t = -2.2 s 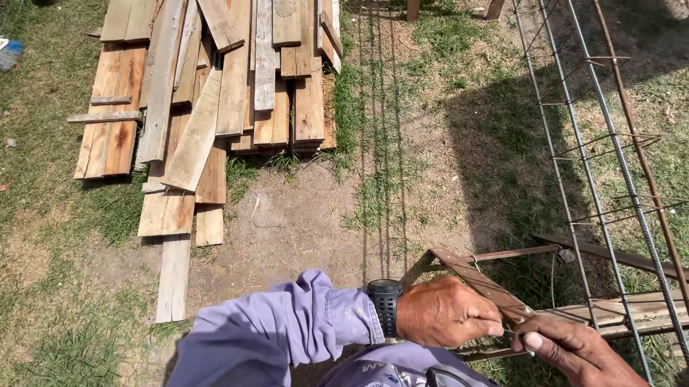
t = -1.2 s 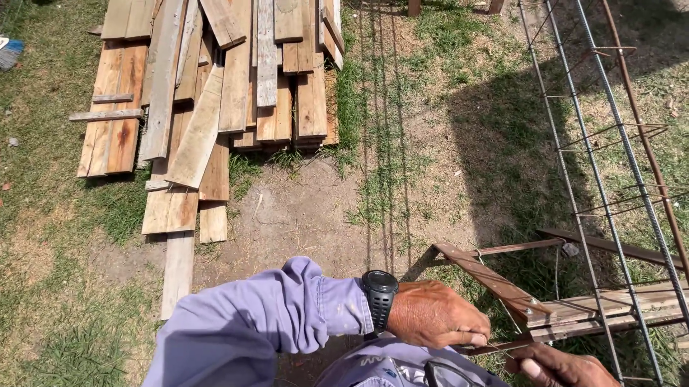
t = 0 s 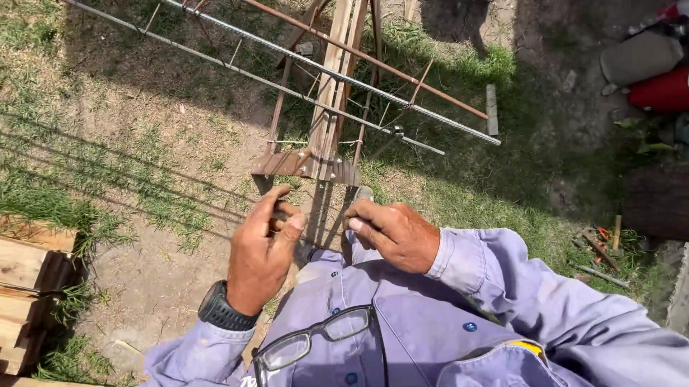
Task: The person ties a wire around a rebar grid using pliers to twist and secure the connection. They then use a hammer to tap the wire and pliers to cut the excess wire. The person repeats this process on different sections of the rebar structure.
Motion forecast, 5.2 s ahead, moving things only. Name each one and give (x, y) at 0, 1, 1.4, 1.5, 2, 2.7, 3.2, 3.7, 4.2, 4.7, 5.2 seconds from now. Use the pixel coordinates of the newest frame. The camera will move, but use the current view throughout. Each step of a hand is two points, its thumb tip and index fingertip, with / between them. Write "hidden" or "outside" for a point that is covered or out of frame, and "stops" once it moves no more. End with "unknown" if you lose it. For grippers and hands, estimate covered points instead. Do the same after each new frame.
thin steel tie wire: (321, 215) (421, 88) (377, 63) (369, 50) (371, 56) (376, 75) (419, 59) (421, 70) (423, 64) stops
left hand: (308, 218)/(301, 190) (414, 96)/(415, 110) (374, 59)/(375, 71) (364, 48)/(364, 61) (364, 59)/(361, 67) (367, 74)/(358, 97) (414, 55)/(415, 68) (418, 74)/(419, 89) (425, 64)/(417, 82) stops
right hand: (351, 223)/(346, 226) (433, 74)/(428, 83) (459, 29)/(450, 46) (444, 39)/(436, 69) (426, 59)/(429, 80) (421, 53)/(436, 80) (419, 57)/(433, 85) (417, 67)/(424, 79) (421, 58)/(423, 74) (424, 64)/(421, 62) (423, 61)/(424, 59)

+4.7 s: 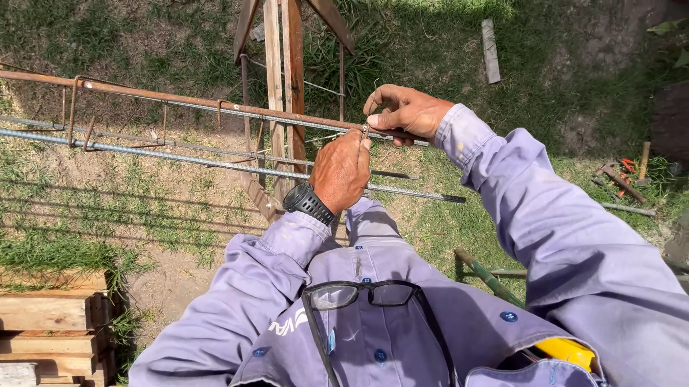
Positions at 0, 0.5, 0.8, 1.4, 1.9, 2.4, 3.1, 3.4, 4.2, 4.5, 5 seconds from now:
left hand: (365, 137)/(362, 149) (366, 136)/(362, 150) (363, 135)/(363, 149) (362, 135)/(359, 153) (362, 138)/(359, 154) (362, 138)/(360, 155) (366, 137)/(361, 154) (362, 134)/(363, 155) (360, 140)/(358, 153) (359, 121)/(359, 131) (371, 105)/(367, 104)
right hand: (368, 124)/(367, 113) (365, 123)/(369, 112) (359, 124)/(365, 110) (386, 95)/(368, 106) (373, 137)/(369, 123) (361, 150)/(381, 132) (370, 135)/(379, 127) (368, 142)/(377, 142) (363, 124)/(368, 117) (366, 126)/(370, 116) (375, 132)/(376, 124)

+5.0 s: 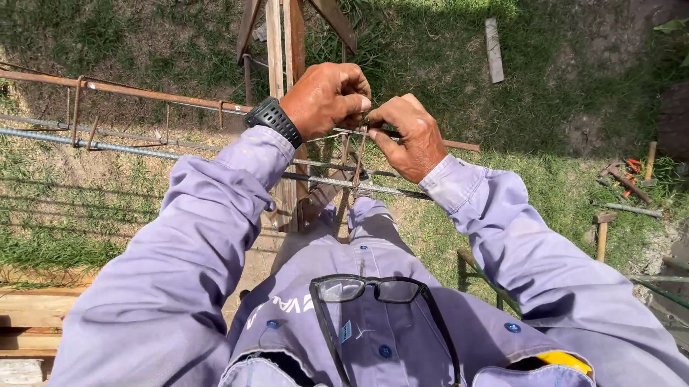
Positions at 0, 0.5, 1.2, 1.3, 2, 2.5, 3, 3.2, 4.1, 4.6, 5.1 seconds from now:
long-handled steel pliers: (361, 171) (361, 171) (361, 171) (361, 171) (361, 171) (361, 171) (366, 187) (375, 198) (634, 165) (443, 123) (426, 116)
left hand: (366, 104)/(363, 103) (374, 112)/(374, 108) (297, 70)/(289, 90) (276, 92)/(279, 104) (292, 312)/(294, 308) (279, 289)/(285, 282) (356, 120)/(327, 122) (374, 125)/(368, 125) (374, 117)/(362, 119) (370, 105)/(358, 115) (378, 111)/(361, 122)
right hand: (371, 130)/(371, 123) (358, 123)/(365, 122) (358, 113)/(374, 114) (356, 112)/(375, 119) (503, 87)/(521, 82) (419, 184)/(423, 170) (360, 182)/(359, 162) (367, 177)/(367, 163) (630, 144)/(627, 137) (422, 133)/(426, 138) (394, 124)/(404, 129)

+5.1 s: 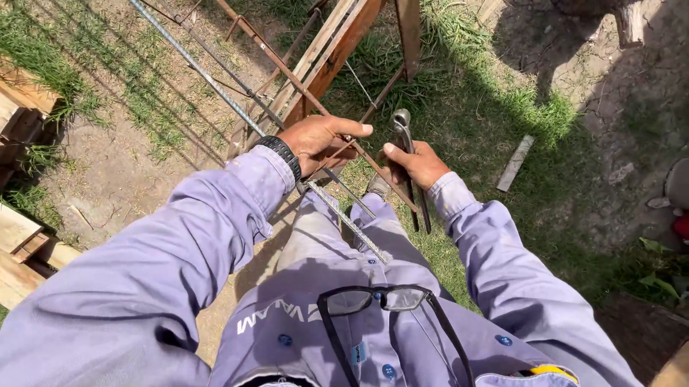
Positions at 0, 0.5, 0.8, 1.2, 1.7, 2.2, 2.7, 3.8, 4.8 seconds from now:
long-handled steel pliers: (411, 167) (408, 155) (398, 156) (396, 156) (384, 169) (410, 140) (384, 129) (393, 151) (397, 113)
left hand: (369, 130)/(353, 130) (370, 127)/(354, 132) (364, 105)/(353, 126) (332, 86)/(336, 98) (338, 92)/(335, 131) (349, 96)/(338, 121) (344, 113)/(341, 124) (368, 115)/(354, 128) (347, 128)/(348, 133)
right hand: (381, 154)/(387, 164) (380, 159)/(404, 169) (376, 147)/(393, 167) (373, 144)/(389, 170) (374, 149)/(382, 172) (388, 137)/(397, 147) (368, 141)/(377, 149) (372, 144)/(377, 148) (370, 120)/(378, 112)

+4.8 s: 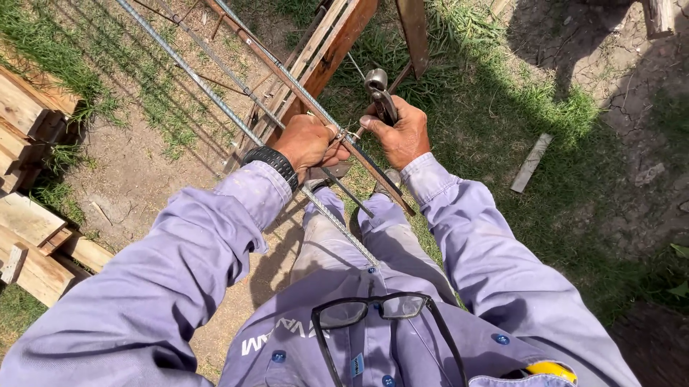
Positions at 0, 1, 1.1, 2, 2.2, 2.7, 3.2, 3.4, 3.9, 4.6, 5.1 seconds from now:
long-handled steel pliers: (388, 113) (399, 165) (401, 174) (391, 170) (396, 154) (398, 140) (384, 162) (384, 162) (384, 153) (424, 149) (389, 108)
left hand: (337, 128)/(339, 134) (339, 113)/(339, 132) (344, 111)/(339, 133) (341, 102)/(320, 124) (340, 102)/(320, 125) (336, 93)/(323, 126) (330, 94)/(323, 126) (321, 88)/(302, 121) (311, 83)/(311, 116) (312, 82)/(319, 107) (325, 117)/(316, 109)
right hand: (360, 120)/(368, 112) (374, 155)/(382, 164) (380, 159)/(386, 167) (383, 150)/(393, 163) (388, 151)/(401, 166) (392, 138)/(398, 154) (368, 137)/(367, 158) (363, 135)/(369, 160) (368, 135)/(374, 158) (390, 143)/(406, 148) (358, 113)/(363, 111)

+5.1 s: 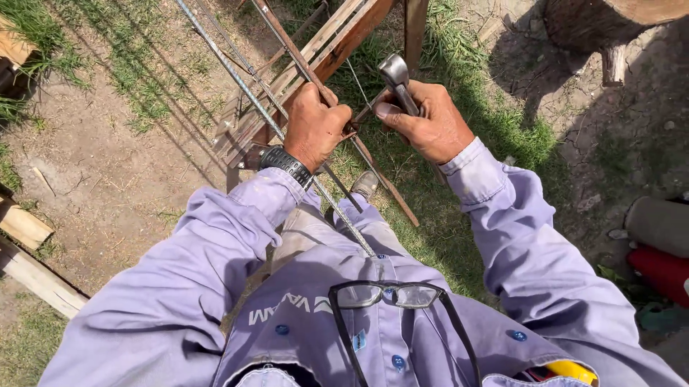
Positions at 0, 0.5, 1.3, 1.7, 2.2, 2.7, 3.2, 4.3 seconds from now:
thin steel tie wire: (354, 127) (350, 130) (345, 130) (342, 131) stops
long-handled steel pliers: (409, 108) (407, 142) (375, 130) (402, 127) (425, 116) (490, 154) (480, 138) (440, 157)
left hand: (342, 108)/(332, 99) (345, 111)/(333, 104) (337, 94)/(332, 101) (339, 94)/(337, 104) (340, 93)/(338, 102) (342, 93)/(337, 101) (341, 94)/(338, 102) (347, 96)/(341, 103)
right hand: (379, 108)/(383, 107) (366, 123)/(374, 129) (370, 150)/(368, 126) (363, 149)/(359, 134) (398, 137)/(389, 114) (471, 159)/(481, 176) (508, 158)/(488, 158) (455, 176)/(418, 149)

